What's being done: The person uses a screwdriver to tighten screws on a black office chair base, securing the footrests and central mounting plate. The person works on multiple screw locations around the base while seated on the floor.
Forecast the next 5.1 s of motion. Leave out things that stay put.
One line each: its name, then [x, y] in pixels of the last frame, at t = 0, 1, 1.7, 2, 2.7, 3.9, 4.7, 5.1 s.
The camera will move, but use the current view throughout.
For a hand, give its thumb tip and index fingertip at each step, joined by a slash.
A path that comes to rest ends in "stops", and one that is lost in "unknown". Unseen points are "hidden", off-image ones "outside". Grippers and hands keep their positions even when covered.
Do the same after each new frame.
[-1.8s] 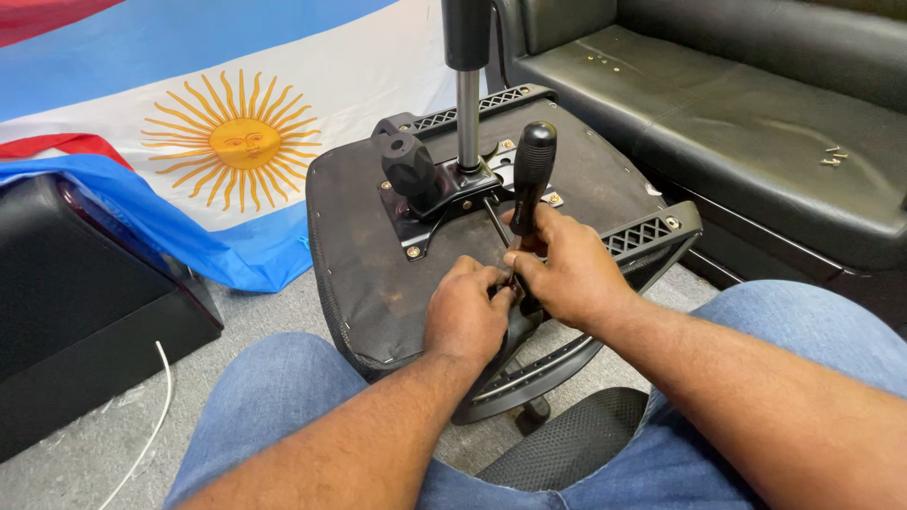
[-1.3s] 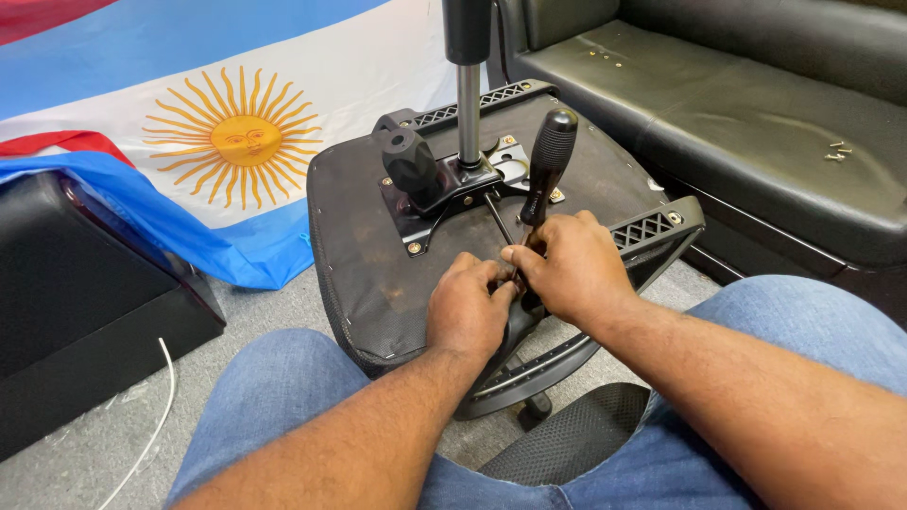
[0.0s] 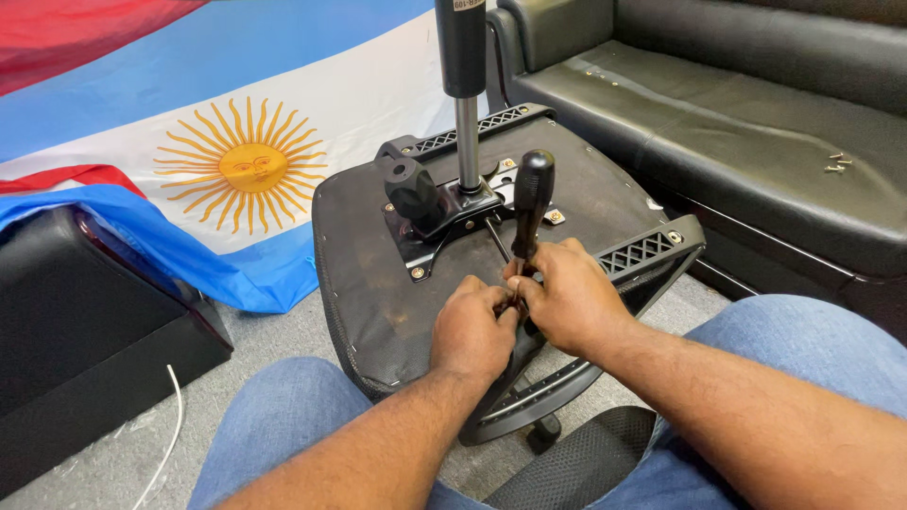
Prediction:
right hand: [512, 282]/[514, 276] [514, 276]/[530, 240] [507, 278]/[521, 258] [515, 274]/[517, 226] [503, 288]/[521, 285] [514, 278]/[522, 268] [507, 279]/[523, 277] [516, 277]/[527, 238]

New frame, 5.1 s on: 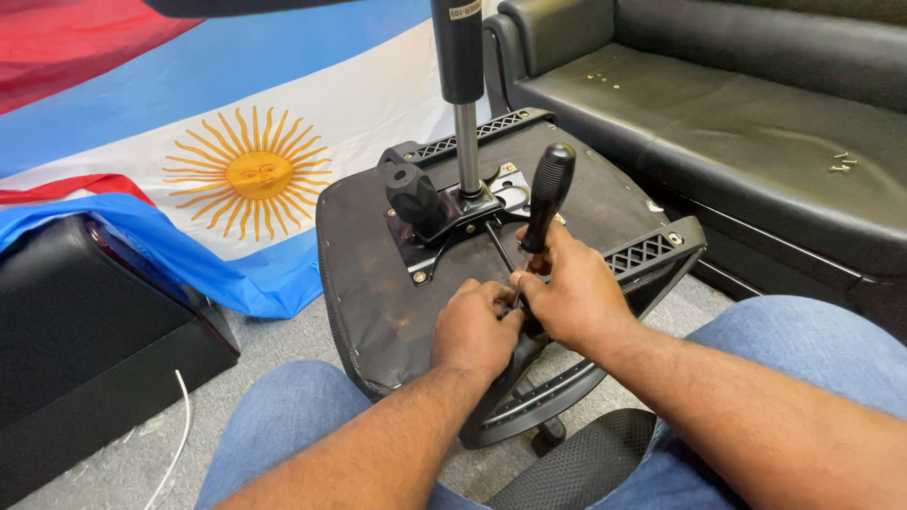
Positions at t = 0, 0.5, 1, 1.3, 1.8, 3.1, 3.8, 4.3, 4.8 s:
black-handled screwdriver: [541, 218] [548, 210] [587, 196] [590, 197] [594, 202] [567, 232] [580, 219] [559, 221] [550, 224]
small brass screw: hidden [511, 301] [503, 294] [485, 273] hidden hidden hidden hidden hidden
left hand: [518, 317]/[512, 301] [516, 314]/[505, 309] [497, 292]/[497, 282] [482, 285]/[481, 274] [467, 290]/[460, 272] [522, 372]/[511, 395] [487, 338]/[472, 323] [507, 307]/[494, 285] [508, 290]/[502, 284]
right hand: [517, 278]/[528, 238] [520, 260]/[530, 226] [537, 236]/[555, 205] [537, 234]/[556, 207] [540, 238]/[557, 212] [533, 267]/[554, 256] [541, 251]/[556, 231] [532, 254]/[543, 233] [524, 252]/[535, 232]

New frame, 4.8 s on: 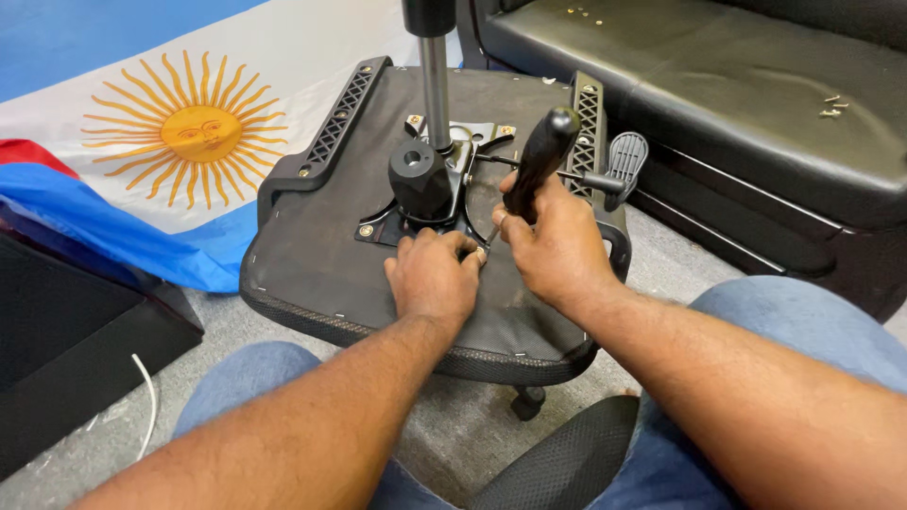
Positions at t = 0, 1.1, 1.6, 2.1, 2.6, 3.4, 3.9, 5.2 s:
black-handled screwdriver: [529, 181] [517, 179] [514, 170] [492, 176] [498, 181] [491, 179] [477, 190] [486, 180]
left hand: [484, 256]/[478, 249] [494, 258]/[485, 252] [499, 264]/[484, 254] [501, 265]/[489, 260] [502, 270]/[490, 261] [502, 271]/[488, 262] [507, 273]/[490, 263] [507, 277]/[489, 261]
right hand: [501, 214]/[512, 190] [494, 217]/[505, 192] [486, 220]/[491, 196] [514, 83]/[485, 128] [498, 83]/[495, 120] [474, 96]/[483, 117] [459, 96]/[472, 116] [511, 92]/[478, 104]

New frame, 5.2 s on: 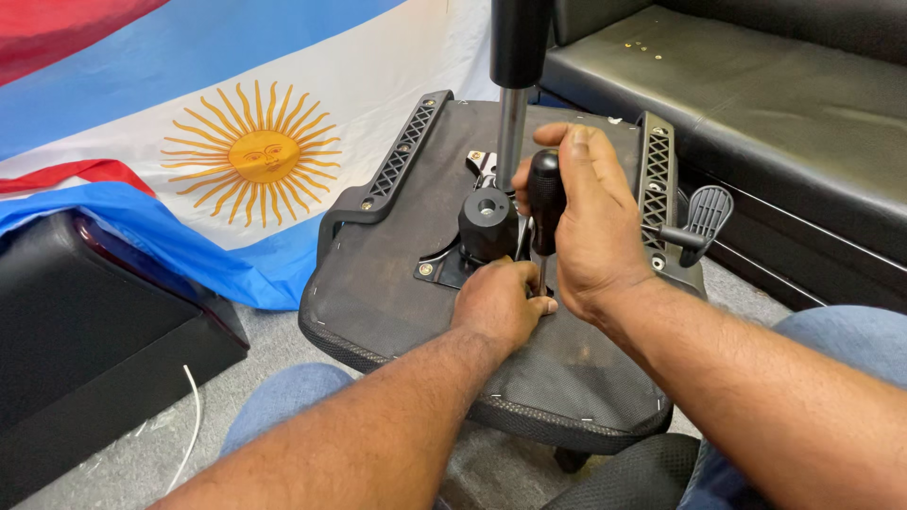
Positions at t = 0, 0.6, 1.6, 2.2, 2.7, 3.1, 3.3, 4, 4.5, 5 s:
right hand: [578, 135]/[541, 143] [546, 143]/[547, 158] [575, 116]/[523, 158] [593, 123]/[542, 150] [563, 130]/[545, 156] [596, 119]/[548, 154] [566, 136]/[526, 163] [553, 133]/[541, 144] [569, 123]/[529, 146] [612, 121]/[555, 136]

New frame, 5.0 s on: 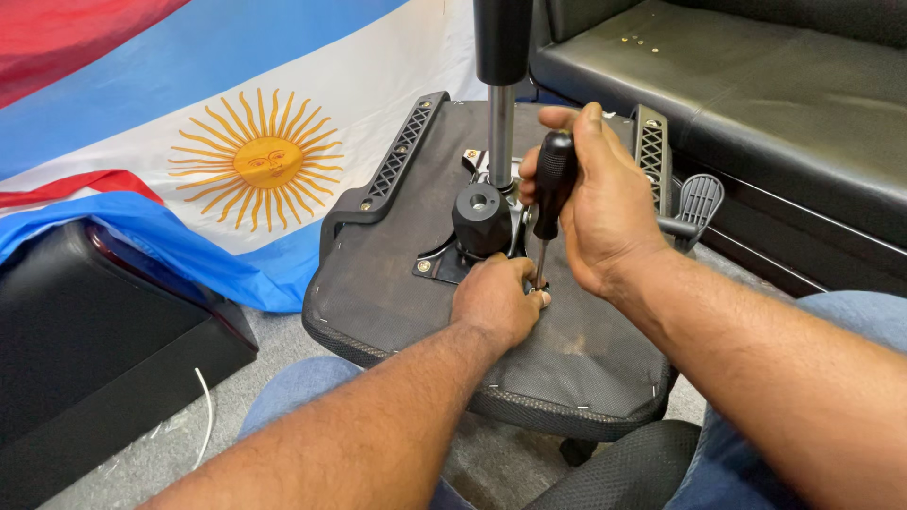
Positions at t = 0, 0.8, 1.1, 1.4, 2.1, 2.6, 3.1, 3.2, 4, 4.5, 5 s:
right hand: [599, 109]/[544, 127] [563, 103]/[544, 134] [599, 104]/[552, 129] [584, 111]/[541, 119] [572, 112]/[525, 146] [594, 102]/[555, 132] [550, 109]/[509, 134] [581, 103]/[530, 115] [575, 98]/[542, 131] [556, 105]/[520, 124] [590, 105]/[540, 126]

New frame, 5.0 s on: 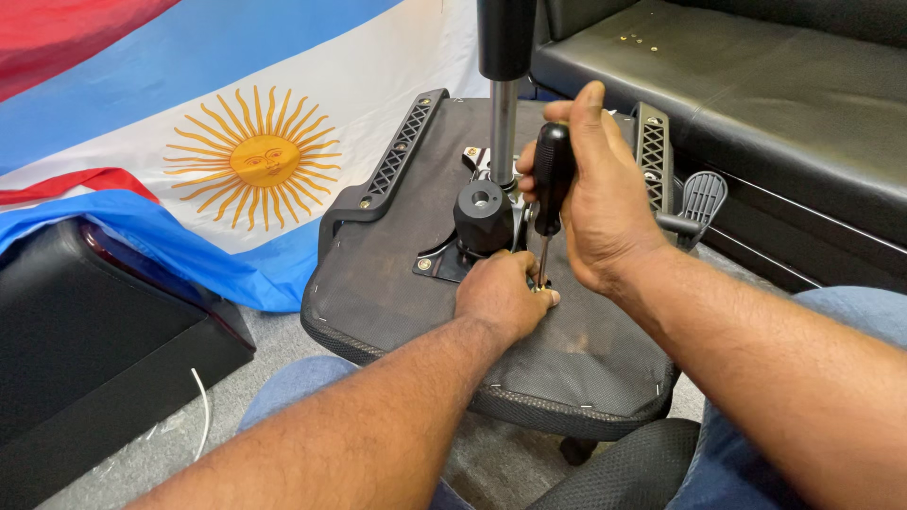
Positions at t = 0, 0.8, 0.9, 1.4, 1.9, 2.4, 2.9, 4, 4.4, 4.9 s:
black-handled screwdriver: [550, 200] [545, 204] [544, 199] [547, 197] [541, 198] [545, 197] [552, 199] [614, 188] [657, 176] [648, 178]
small brass screw: [541, 288] [539, 288] [539, 287] [538, 286] [541, 286] hidden hidden [547, 268] [566, 212] [589, 214]
left hand: [557, 302]/[533, 279] [557, 302]/[534, 278] [556, 304]/[533, 281] [556, 302]/[535, 287] [558, 298]/[537, 288] [557, 300]/[539, 289] [559, 298]/[539, 291] [557, 277]/[548, 268] [543, 230]/[553, 223] [512, 248]/[512, 235]
right hand: [595, 99]/[543, 121] [543, 120]/[532, 137] [566, 110]/[521, 134] [585, 105]/[538, 118] [544, 117]/[526, 126] [578, 107]/[527, 122] [564, 112]/[545, 126] [711, 81]/[658, 122] [780, 86]/[718, 119] [747, 64]/[694, 111]

